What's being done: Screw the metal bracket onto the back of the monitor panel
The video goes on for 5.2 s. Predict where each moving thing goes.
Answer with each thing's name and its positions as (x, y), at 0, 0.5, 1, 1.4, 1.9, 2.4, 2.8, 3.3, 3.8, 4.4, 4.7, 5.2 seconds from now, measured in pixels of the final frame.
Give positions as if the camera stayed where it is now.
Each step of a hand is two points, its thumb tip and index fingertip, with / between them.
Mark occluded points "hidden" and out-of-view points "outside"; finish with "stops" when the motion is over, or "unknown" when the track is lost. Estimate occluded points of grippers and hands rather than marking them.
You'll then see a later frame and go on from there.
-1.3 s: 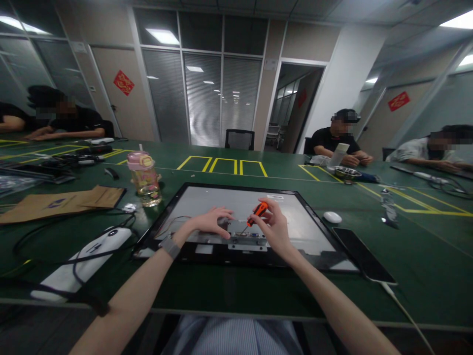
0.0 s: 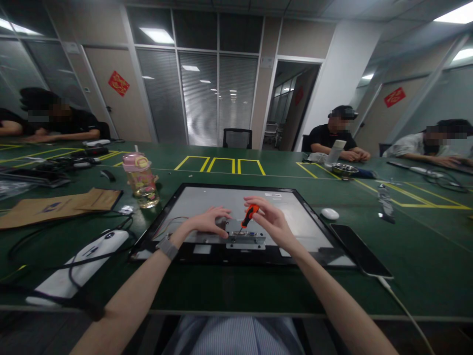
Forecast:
orange and black screwdriver: (248, 217) (249, 215) (248, 217) (249, 215) (249, 216) (267, 199) (278, 207) (292, 217) stops
grey metal bracket: (245, 236) (245, 236) (245, 236) (245, 236) (245, 236) (245, 236) (245, 236) (245, 233) (246, 229) (244, 221) stops
left hand: (227, 240)/(233, 221) (227, 241)/(234, 222) (227, 240)/(234, 221) (227, 240)/(233, 221) (227, 239)/(234, 221) (227, 239)/(233, 221) (228, 239)/(234, 220) (227, 240)/(230, 221) (227, 237)/(230, 217) (229, 225)/(233, 211) stops
right hand: (254, 214)/(247, 204) (252, 216)/(249, 202) (251, 218)/(248, 203) (251, 217)/(250, 201) (250, 219)/(252, 202) (270, 200)/(275, 183) (283, 214)/(276, 208) (262, 238)/(255, 219) (263, 238)/(257, 218) (259, 228)/(254, 211) stops

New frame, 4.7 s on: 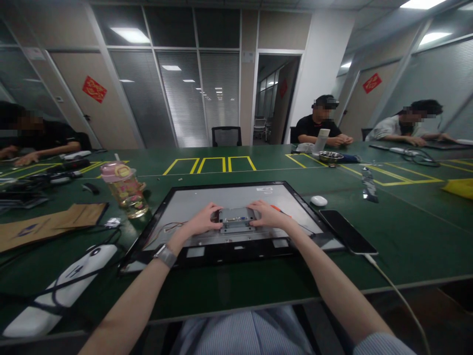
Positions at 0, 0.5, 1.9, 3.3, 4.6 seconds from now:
grey metal bracket: (236, 219) (238, 219) (238, 231) stops
left hand: (222, 225)/(225, 211) (222, 226)/(224, 211) (226, 240)/(228, 219) (246, 244)/(253, 240) (247, 240)/(252, 240)
right hand: (251, 224)/(244, 209) (253, 224)/(246, 207) (252, 237)/(244, 217) (272, 208)/(274, 207) (271, 211)/(280, 211)

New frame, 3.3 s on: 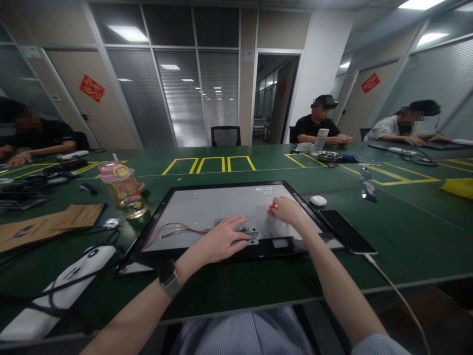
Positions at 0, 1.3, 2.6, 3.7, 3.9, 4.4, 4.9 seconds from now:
orange and black screwdriver: (273, 208) (275, 209) (255, 194) (216, 204) (220, 207) (226, 211) (222, 215)
left hand: (246, 244)/(252, 240) (247, 240)/(252, 240) (226, 212)/(231, 211) (221, 204)/(214, 186) (225, 207)/(218, 189) (228, 213)/(227, 195) (229, 205)/(228, 199)
right hand: (272, 208)/(274, 206) (271, 211)/(280, 211) (254, 194)/(257, 189) (253, 209)/(249, 204) (253, 209)/(248, 205) (244, 213)/(239, 213) (246, 215)/(238, 212)

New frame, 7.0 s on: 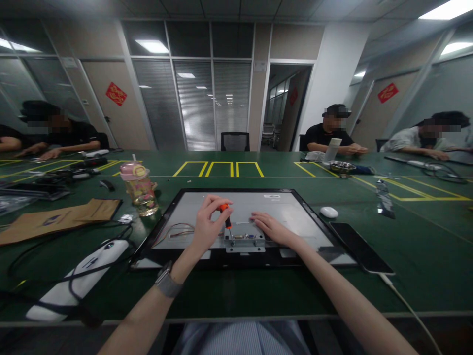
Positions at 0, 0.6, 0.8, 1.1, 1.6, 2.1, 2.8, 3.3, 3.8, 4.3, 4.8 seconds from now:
left hand: (229, 208)/(232, 204) (228, 207)/(232, 202) (225, 204)/(232, 200) (225, 204)/(230, 202) (226, 205)/(232, 201) (222, 204)/(231, 201) (226, 205)/(231, 203) (224, 204)/(229, 201) stops

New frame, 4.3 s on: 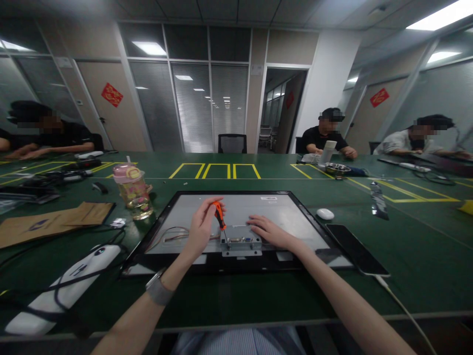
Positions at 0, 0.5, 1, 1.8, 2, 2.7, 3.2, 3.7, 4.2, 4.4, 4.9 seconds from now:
orange and black screwdriver: (220, 218) (222, 219) (223, 219) (222, 221) (223, 222) (223, 222) (223, 220) (245, 209) (247, 218) (248, 217) (252, 221)
left hand: (217, 206)/(223, 200) (216, 207)/(224, 200) (218, 209)/(227, 202) (216, 210)/(226, 202) (222, 211)/(227, 204) (224, 210)/(228, 207) (220, 209)/(228, 202) (247, 205)/(245, 189) (252, 213)/(248, 203) (253, 214)/(249, 203) (258, 222)/(257, 209)

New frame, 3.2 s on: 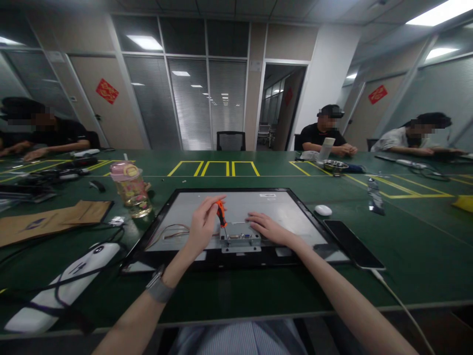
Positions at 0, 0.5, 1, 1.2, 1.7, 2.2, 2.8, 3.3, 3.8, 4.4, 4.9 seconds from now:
orange and black screwdriver: (222, 217) (243, 206) (246, 215) (247, 213) (251, 218) (250, 219) (250, 218) (247, 217) (247, 217) (250, 217) (244, 213)
left hand: (219, 206)/(227, 199) (246, 202)/(244, 186) (251, 210)/(247, 200) (252, 210)/(248, 200) (257, 218)/(256, 205) (254, 216)/(257, 207) (255, 214)/(257, 206) (248, 209)/(252, 202) (246, 210)/(252, 200) (252, 208)/(261, 202) (242, 207)/(246, 193)

